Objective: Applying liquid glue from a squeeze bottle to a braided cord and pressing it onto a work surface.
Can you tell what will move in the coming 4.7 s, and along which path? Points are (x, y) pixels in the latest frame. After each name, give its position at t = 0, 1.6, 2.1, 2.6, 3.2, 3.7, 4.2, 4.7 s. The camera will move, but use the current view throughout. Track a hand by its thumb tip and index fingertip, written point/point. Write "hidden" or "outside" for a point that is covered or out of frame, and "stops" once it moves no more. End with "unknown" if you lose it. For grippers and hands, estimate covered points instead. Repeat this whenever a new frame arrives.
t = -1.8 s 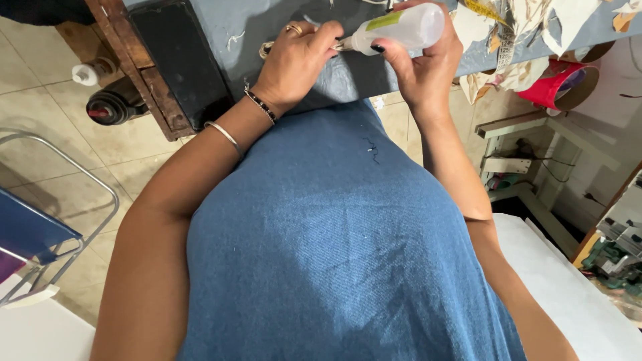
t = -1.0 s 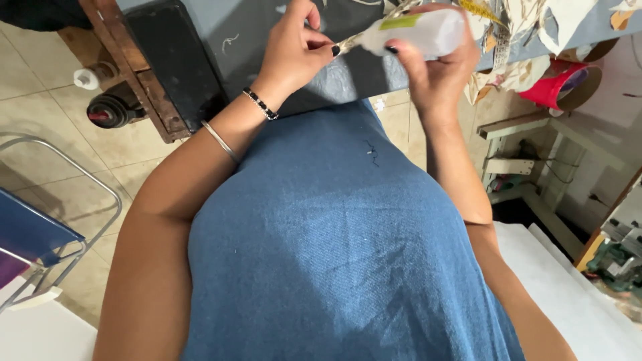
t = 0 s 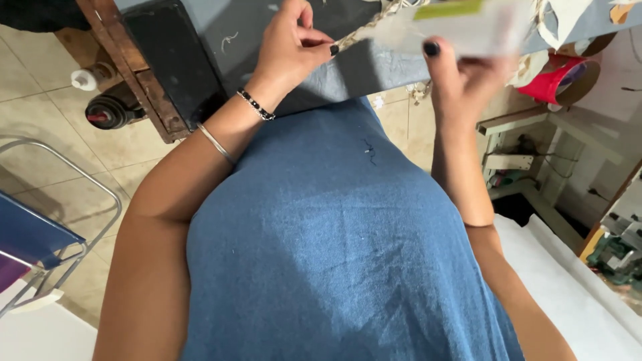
translucent glue bottle with green label: (448, 26) (411, 43) (487, 111) (431, 92) (446, 148) (430, 57) (421, 32) (413, 26)
beige braided cord: (361, 32) (352, 40) (374, 24) (372, 22) (359, 22) (368, 29) (347, 41) (345, 39)
right hand: (437, 39)/(469, 13) (398, 50)/(424, 26) (433, 97)/(479, 68) (399, 100)/(433, 65) (400, 125)/(435, 85) (408, 66)/(437, 26) (399, 46)/(419, 18) (394, 36)/(418, 19)

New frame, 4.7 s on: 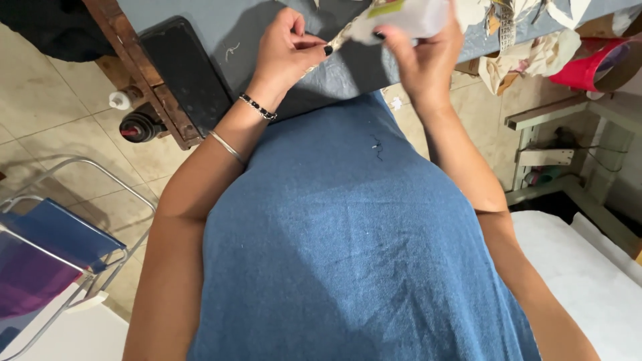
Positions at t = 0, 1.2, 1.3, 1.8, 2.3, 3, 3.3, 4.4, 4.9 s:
translucent glue bottle with green label: (398, 18) (381, 38) (391, 34) (395, 45) (387, 49) (375, 64) (369, 60) (398, 49) (414, 30)
beige braided cord: (341, 39) (332, 46) (339, 50) (342, 61) (340, 61) (334, 63) (332, 61) (338, 58) (341, 60)
left hand: (321, 53)/(301, 37) (318, 50)/(314, 59) (323, 52)/(320, 66) (334, 71)/(331, 76) (331, 70)/(333, 71) (329, 69)/(335, 63) stops
right hand: (380, 30)/(404, 11) (365, 50)/(387, 16) (369, 46)/(392, 14) (370, 59)/(396, 25) (362, 65)/(384, 32) (353, 75)/(379, 39) (349, 74)/(373, 41) (363, 63)/(385, 30) (398, 46)/(425, 6)

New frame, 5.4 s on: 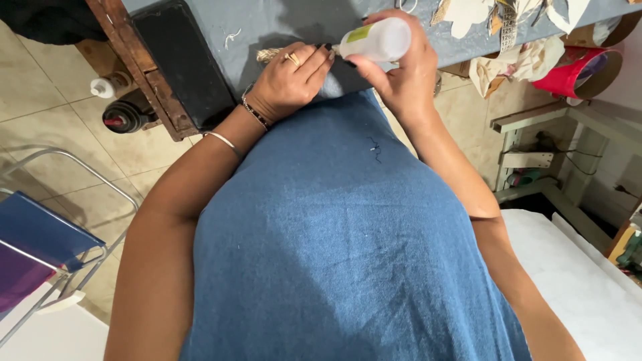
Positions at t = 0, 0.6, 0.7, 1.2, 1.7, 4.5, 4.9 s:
translucent glue bottle with green label: (375, 40) (387, 24) (392, 20) (395, 28) (439, 17) outside outside
beige braided cord: (335, 49) (337, 50) (336, 48) (340, 52) (349, 45) (482, 25) outside
left hand: (326, 60)/(331, 55) (328, 56)/(331, 56) (328, 56)/(331, 56) (328, 57)/(332, 56) (318, 51)/(334, 40) (479, 33)/(483, 4) (492, 23)/outside
right hand: (354, 54)/(379, 21) (367, 32)/(391, 10) (373, 29)/(399, 11) (369, 35)/(392, 14) (428, 28)/outside outside outside

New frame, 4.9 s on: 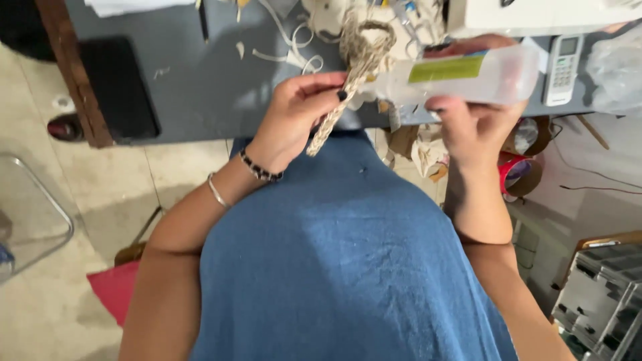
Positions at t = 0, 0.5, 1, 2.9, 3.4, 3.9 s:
translucent glue bottle with green label: (456, 79) (447, 67) (395, 89) hidden hidden (456, 19)
beige braided cord: (352, 84) (345, 87) (342, 83) (361, 91) (366, 91) (364, 84)
left hand: (344, 99)/(350, 82) (334, 100)/(341, 84) (331, 100)/(337, 81) (347, 107)/(356, 89) (356, 107)/(356, 87) (349, 104)/(355, 86)
right hand: (433, 94)/(463, 54) (417, 81)/(446, 43) (394, 97)/(379, 75) unknown

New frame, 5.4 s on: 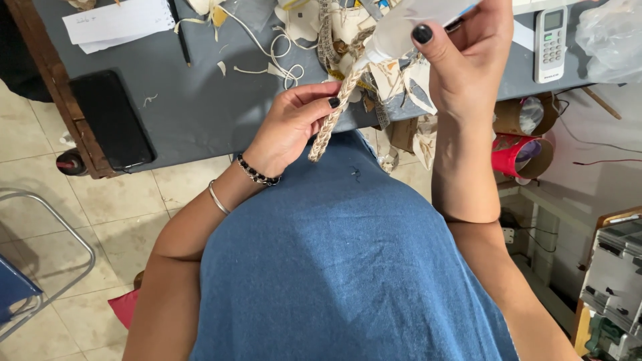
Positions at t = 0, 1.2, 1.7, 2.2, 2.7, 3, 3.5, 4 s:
translucent glue bottle with green label: (416, 22) (423, 62) (429, 57) (454, 54) (459, 99) (413, 88) (415, 83) (420, 78)
beige braided cord: (347, 86) (348, 93) stops
right hand: (422, 31)/outside (396, 89)/(394, 61) (399, 76)/(394, 70) (427, 77)/(441, 78) (430, 118)/(509, 62) (394, 113)/(427, 63) (389, 110)/(413, 59) (399, 107)/(430, 60)

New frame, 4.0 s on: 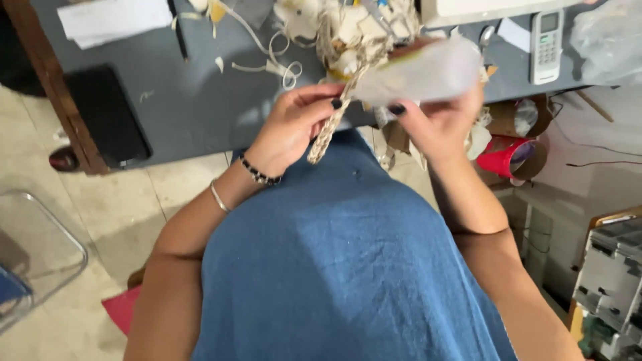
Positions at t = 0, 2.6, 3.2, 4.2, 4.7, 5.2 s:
translucent glue bottle with green label: (418, 74) (506, 86) (472, 76) (430, 95) (552, 81) (407, 80)
beige braided cord: (347, 92) (347, 101) (352, 107) (344, 103) (339, 100) (341, 95)
left hand: (337, 107)/(345, 90) (333, 119)/(338, 104) (335, 129)/(343, 111) (330, 119)/(337, 101) (325, 118)/(332, 99) (325, 118)/(331, 102)
right hand: (397, 103)/(428, 56) (465, 87)/(487, 48) (444, 84)/(474, 49) (401, 109)/(429, 74) (582, 134)/(594, 108) (402, 93)/(421, 67)

